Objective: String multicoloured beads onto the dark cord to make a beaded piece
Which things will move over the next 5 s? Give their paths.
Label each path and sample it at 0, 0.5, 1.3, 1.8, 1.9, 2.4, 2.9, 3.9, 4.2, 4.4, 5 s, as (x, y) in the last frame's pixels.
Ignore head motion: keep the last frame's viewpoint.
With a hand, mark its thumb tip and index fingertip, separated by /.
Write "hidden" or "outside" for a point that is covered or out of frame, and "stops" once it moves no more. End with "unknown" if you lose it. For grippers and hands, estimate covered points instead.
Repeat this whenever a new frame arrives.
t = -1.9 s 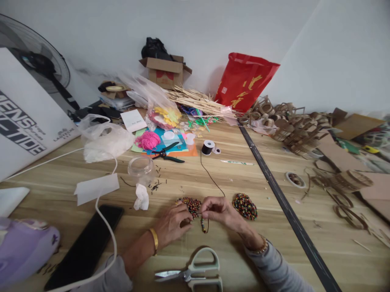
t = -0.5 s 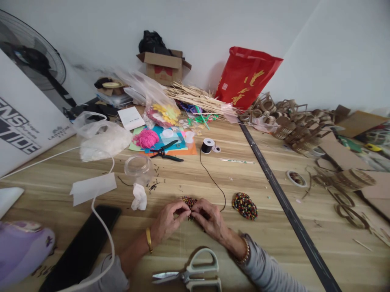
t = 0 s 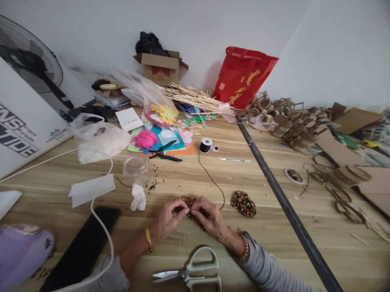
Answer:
left hand: (189, 209)/(187, 214) (189, 210)/(188, 215) (188, 211)/(189, 216) (191, 213)/(191, 218) (191, 213)/(191, 218) (190, 214)/(191, 217) (191, 212)/(192, 216) (190, 209)/(188, 207) stops
right hand: (192, 211)/(192, 214) (192, 211)/(192, 214) (197, 205)/(196, 208) (197, 204)/(197, 208) (197, 204)/(196, 208) (196, 204)/(196, 209) (196, 204)/(196, 209) (197, 208)/(196, 212) stops

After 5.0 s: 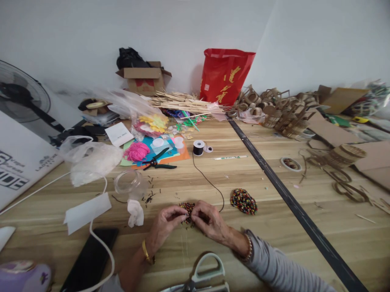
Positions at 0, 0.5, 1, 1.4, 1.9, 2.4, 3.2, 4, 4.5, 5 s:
dark cord strung with multicoloured beads: (203, 230) (203, 219) stops

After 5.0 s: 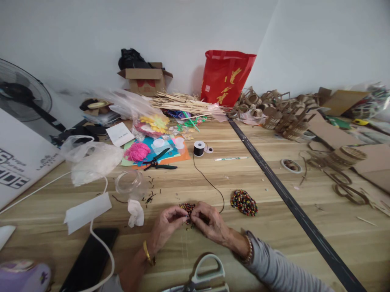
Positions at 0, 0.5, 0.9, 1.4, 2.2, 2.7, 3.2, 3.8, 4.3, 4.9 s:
dark cord strung with multicoloured beads: (204, 219) (204, 219) (204, 219) (204, 219) (205, 219) (203, 219) (203, 219) (202, 220) (204, 230) (203, 233)

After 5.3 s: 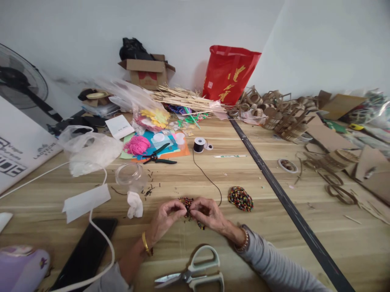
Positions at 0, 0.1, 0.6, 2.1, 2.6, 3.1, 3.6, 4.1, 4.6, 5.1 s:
left hand: (186, 211)/(185, 214) (186, 211)/(185, 214) (186, 212)/(185, 214) (187, 211)/(187, 215) (187, 211)/(186, 216) (186, 211)/(186, 215) (189, 220)/(190, 223) (189, 215)/(191, 219) (187, 210)/(187, 210) (188, 211)/(188, 210)
right hand: (191, 212)/(191, 213) (191, 212)/(192, 214) (191, 212)/(189, 214) (188, 213)/(189, 214) (189, 214)/(189, 216) (190, 211)/(191, 215) (195, 203)/(196, 207) (195, 204)/(196, 207) (194, 206)/(195, 212) (195, 208)/(195, 213)

